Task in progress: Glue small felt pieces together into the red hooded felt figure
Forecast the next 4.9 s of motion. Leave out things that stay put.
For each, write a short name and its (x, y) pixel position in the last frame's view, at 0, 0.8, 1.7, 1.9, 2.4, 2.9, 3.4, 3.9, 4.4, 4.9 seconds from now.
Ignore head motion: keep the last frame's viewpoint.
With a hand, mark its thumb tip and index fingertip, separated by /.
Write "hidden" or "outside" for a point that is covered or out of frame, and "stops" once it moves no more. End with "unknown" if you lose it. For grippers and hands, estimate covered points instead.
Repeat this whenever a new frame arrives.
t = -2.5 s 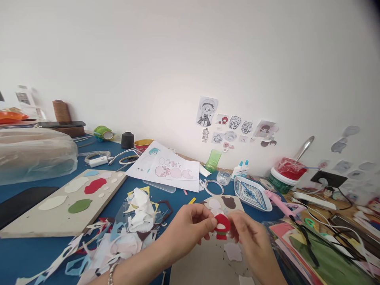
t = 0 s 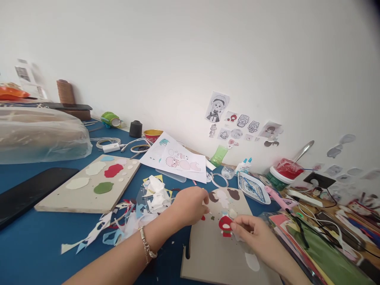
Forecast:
small round red felt piece: (203, 218) (206, 216) (215, 208) (223, 205) (225, 201) (231, 204) (236, 204) (236, 203) (231, 205) (232, 205)
left hand: (210, 210)/(210, 208) (200, 215)/(204, 218) (208, 208)/(212, 209) (218, 207)/(221, 206) (223, 202)/(224, 202) (230, 207)/(229, 206) (199, 201)/(203, 202) (198, 202)/(202, 206) (227, 203)/(228, 203) (226, 207)/(227, 206)
right hand: (230, 221)/(234, 235) (220, 213)/(215, 216) (225, 209)/(224, 212) (238, 200)/(238, 205) (239, 200)/(238, 205) (232, 204)/(228, 208) (235, 199)/(230, 205) (235, 201)/(231, 204) (231, 205)/(226, 206) (229, 206)/(225, 206)

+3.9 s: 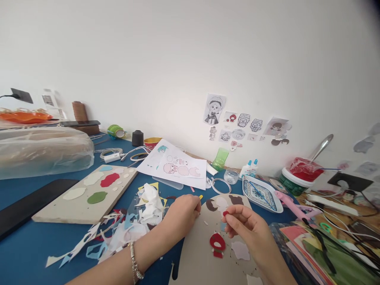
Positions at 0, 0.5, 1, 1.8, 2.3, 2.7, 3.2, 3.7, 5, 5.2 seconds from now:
small round red felt piece: (226, 214) (222, 216) (222, 216) (222, 215) (227, 218) (221, 219) (222, 221) hidden (223, 217) (222, 217)
left hand: (192, 212)/(197, 216) (219, 213)/(220, 213) (219, 218)/(219, 217) (222, 213)/(218, 212) (224, 213)/(221, 214) (216, 216)/(221, 213) (216, 208)/(221, 210) (219, 220)/(223, 220) (222, 217)/(219, 218) (219, 213)/(219, 217)
right hand: (227, 212)/(226, 214) (223, 216)/(221, 217) (221, 217)/(219, 217) (225, 215)/(221, 217) (225, 216)/(227, 223) (223, 218)/(221, 220) (222, 218)/(220, 223) (222, 218)/(219, 224) (226, 214)/(221, 217) (223, 216)/(219, 222)

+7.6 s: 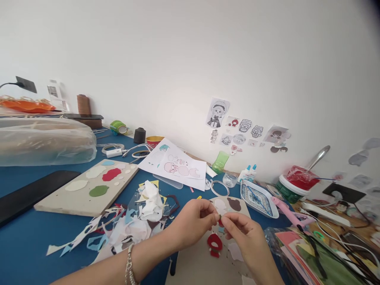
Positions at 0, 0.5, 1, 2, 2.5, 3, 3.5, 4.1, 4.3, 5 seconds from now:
small round red felt piece: (220, 222) (205, 238) (201, 244) (201, 244) (202, 242) (203, 240) (203, 238) (215, 230) stops
tiny green felt leaf: (220, 217) hidden hidden hidden hidden hidden hidden (216, 224) stops
left hand: (219, 216)/(217, 223) (203, 231)/(199, 241) (199, 237)/(195, 245) (195, 234)/(192, 239) unknown
right hand: (222, 216)/(218, 220) (236, 209)/(231, 214) (228, 212)/(226, 222) (279, 240)/(262, 249) unknown

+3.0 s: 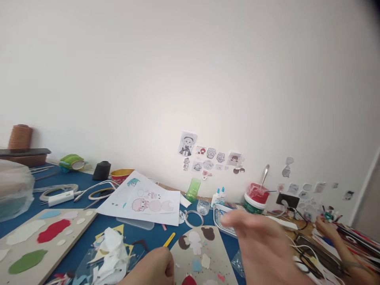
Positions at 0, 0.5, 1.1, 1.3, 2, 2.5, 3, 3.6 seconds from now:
small round red felt piece: outside outside (188, 270) (189, 270) (189, 270) (188, 271) (189, 267) (187, 273)
left hand: outside/(167, 283) (170, 279)/outside (186, 260)/(183, 272) (187, 260)/(185, 272) (186, 260)/(184, 270) (185, 262)/(183, 272) (188, 258)/(186, 268) (186, 265)/(189, 267)
right hand: (243, 240)/(229, 225) (203, 242)/(198, 242) (193, 255)/(192, 272) (193, 259)/(192, 274) (191, 260)/(193, 276) (191, 259)/(194, 277) (192, 255)/(195, 273) (189, 267)/(191, 280)

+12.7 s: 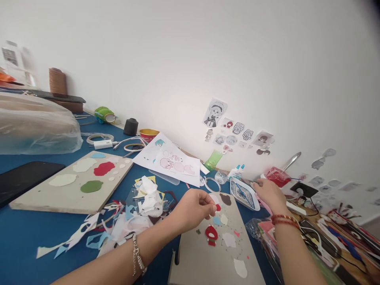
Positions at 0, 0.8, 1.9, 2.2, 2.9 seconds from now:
small round red felt piece: (217, 207) (225, 204) (221, 214) stops
tiny green felt leaf: (198, 231) (198, 231) (218, 209) stops
left hand: (217, 210)/(215, 213) (212, 210)/(209, 208) (220, 206)/(217, 210) stops
right hand: (251, 183)/(253, 183) (227, 204)/(224, 209) (225, 211)/(224, 220) (224, 211)/(224, 220) (222, 212)/(221, 220)

